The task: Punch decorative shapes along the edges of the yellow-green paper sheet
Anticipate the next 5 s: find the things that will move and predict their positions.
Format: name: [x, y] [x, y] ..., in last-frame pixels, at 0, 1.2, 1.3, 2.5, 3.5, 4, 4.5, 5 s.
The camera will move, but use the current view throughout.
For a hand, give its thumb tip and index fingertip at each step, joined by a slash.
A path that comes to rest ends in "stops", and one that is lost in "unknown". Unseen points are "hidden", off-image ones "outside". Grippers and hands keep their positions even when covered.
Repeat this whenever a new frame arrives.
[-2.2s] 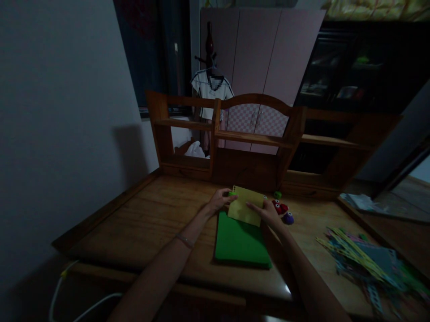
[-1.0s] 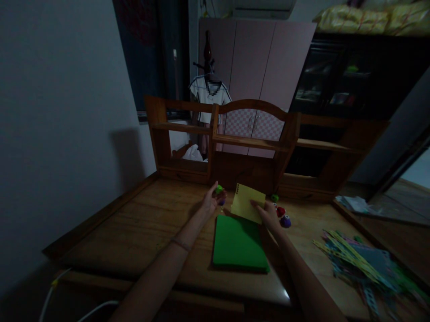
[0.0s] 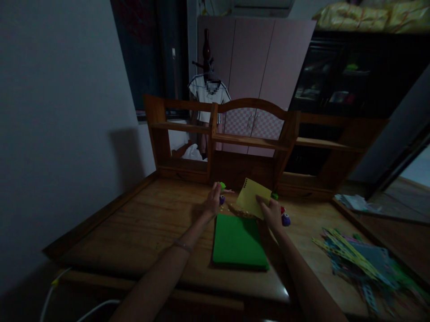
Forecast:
small green craft punch: [221, 186] [216, 186] [216, 186] [228, 195] [232, 196] stops
left hand: [221, 184]/[226, 187] [214, 183]/[218, 187] [213, 182]/[217, 185] [231, 190]/[232, 195] [238, 200]/[237, 195] stops
right hand: [259, 197]/[257, 199] [259, 198]/[257, 201] [259, 198]/[257, 200] [253, 200]/[251, 202] [251, 203]/[249, 200] stops

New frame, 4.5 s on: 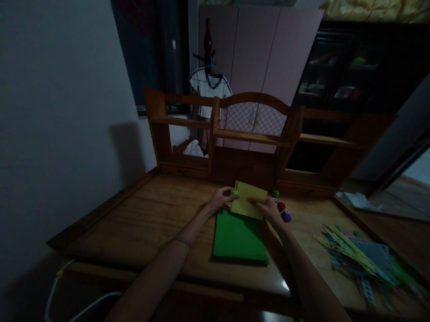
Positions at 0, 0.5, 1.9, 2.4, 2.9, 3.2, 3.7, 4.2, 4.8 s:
yellow-green paper sheet: [249, 200] [250, 200] [250, 200] [250, 202] [249, 202] [248, 203] [250, 204] [253, 202] [260, 196]
small green craft punch: [234, 192] [235, 193] [235, 193] [235, 194] [234, 195] [233, 195] [235, 195] [224, 185] [222, 184]
left hand: [239, 197]/[237, 192] [240, 198]/[238, 193] [240, 199]/[238, 192] [240, 200]/[239, 193] [240, 200]/[239, 195] [240, 200]/[239, 195] [240, 201]/[240, 197] [229, 185]/[230, 184] [221, 180]/[224, 181]
right hand: [252, 201]/[250, 197] [252, 199]/[251, 198] [252, 200]/[251, 197] [251, 200]/[250, 196] [250, 201]/[249, 197] [249, 202]/[249, 197] [250, 199]/[250, 196] [254, 198]/[253, 195] [261, 194]/[258, 192]

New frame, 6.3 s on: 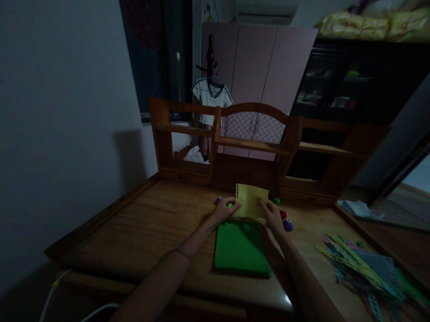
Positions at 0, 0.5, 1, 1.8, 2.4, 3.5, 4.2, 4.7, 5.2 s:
yellow-green paper sheet: [251, 202] [215, 177] [218, 177] [219, 178] [219, 179] [232, 182] [266, 185] [257, 189] [255, 191]
small green craft punch: [230, 207] [214, 197] [215, 198] [216, 197] [215, 198] [220, 200] [211, 199] [217, 197] [230, 194]
left hand: [241, 204]/[238, 208] [211, 186]/[214, 193] [214, 186]/[216, 193] [215, 187]/[216, 194] [214, 187]/[216, 194] [225, 190]/[225, 196] [210, 186]/[217, 191] [221, 190]/[221, 185] [235, 200]/[233, 191]
right hand: [260, 201]/[257, 201] [266, 200]/[264, 199] [268, 210]/[270, 217] [277, 199]/[270, 206] [280, 198]/[271, 209] [272, 197]/[264, 193] [268, 199]/[265, 205] [262, 201]/[260, 207] [261, 202]/[259, 203]

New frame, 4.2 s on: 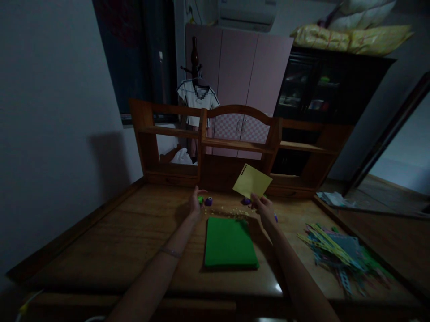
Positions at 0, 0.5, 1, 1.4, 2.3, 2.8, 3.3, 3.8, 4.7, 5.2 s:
yellow-green paper sheet: [252, 182] [244, 186] [242, 189] [238, 194] [234, 196] [236, 197] [238, 200] [239, 202] stops
small green craft punch: [200, 199] [206, 197] [219, 194] [221, 194] [217, 193] [220, 195] [222, 198] [226, 202] stops
left hand: [199, 186]/[206, 192] [209, 190]/[209, 185] [224, 199]/[222, 190] [219, 195]/[222, 191] [218, 194]/[219, 188] [224, 200]/[222, 192] [227, 203]/[224, 195] [229, 209]/[228, 200] stops
right hand: [254, 196]/[252, 201] [249, 198]/[248, 204] [248, 199]/[246, 200] [245, 201]/[244, 204] [242, 203]/[241, 203] [241, 204]/[238, 202] [241, 204]/[239, 201] [241, 206]/[239, 204] stops

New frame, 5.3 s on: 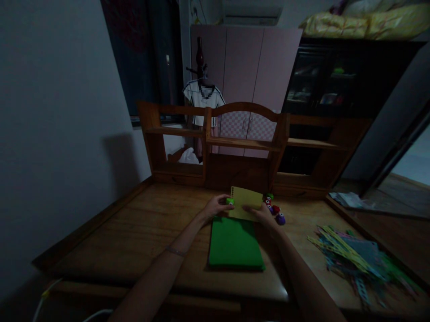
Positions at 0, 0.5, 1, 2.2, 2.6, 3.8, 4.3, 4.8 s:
small green craft punch: [230, 201] [230, 201] [228, 198] [229, 202] [230, 202] [229, 201] [228, 198] [219, 192]
left hand: [234, 208]/[233, 199] [234, 208]/[233, 199] [231, 203]/[230, 196] [233, 207]/[233, 200] [233, 207]/[233, 199] [233, 207]/[231, 199] [234, 204]/[231, 196] [222, 192]/[222, 190]

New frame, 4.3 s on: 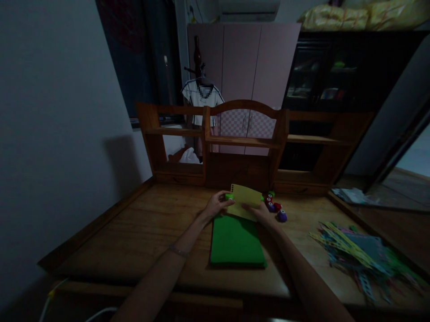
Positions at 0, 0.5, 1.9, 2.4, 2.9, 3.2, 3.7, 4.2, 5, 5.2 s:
yellow-green paper sheet: [245, 202] [246, 201] [235, 182] [231, 176] [235, 181] [237, 183] [255, 189] [251, 193] stops
small green craft punch: [229, 196] [220, 191] [227, 187] [222, 183] [227, 186] [229, 188] [232, 187] stops
left hand: [234, 202]/[232, 194] [223, 191]/[223, 189] [233, 187]/[234, 185] [226, 184]/[227, 181] unknown
right hand: [245, 205]/[243, 199] [246, 205]/[245, 201] [223, 219]/[219, 199] [185, 246]/[168, 240] [217, 207]/[210, 185] [252, 182]/[265, 168] [257, 195]/[255, 196] [255, 198]/[252, 199] stops

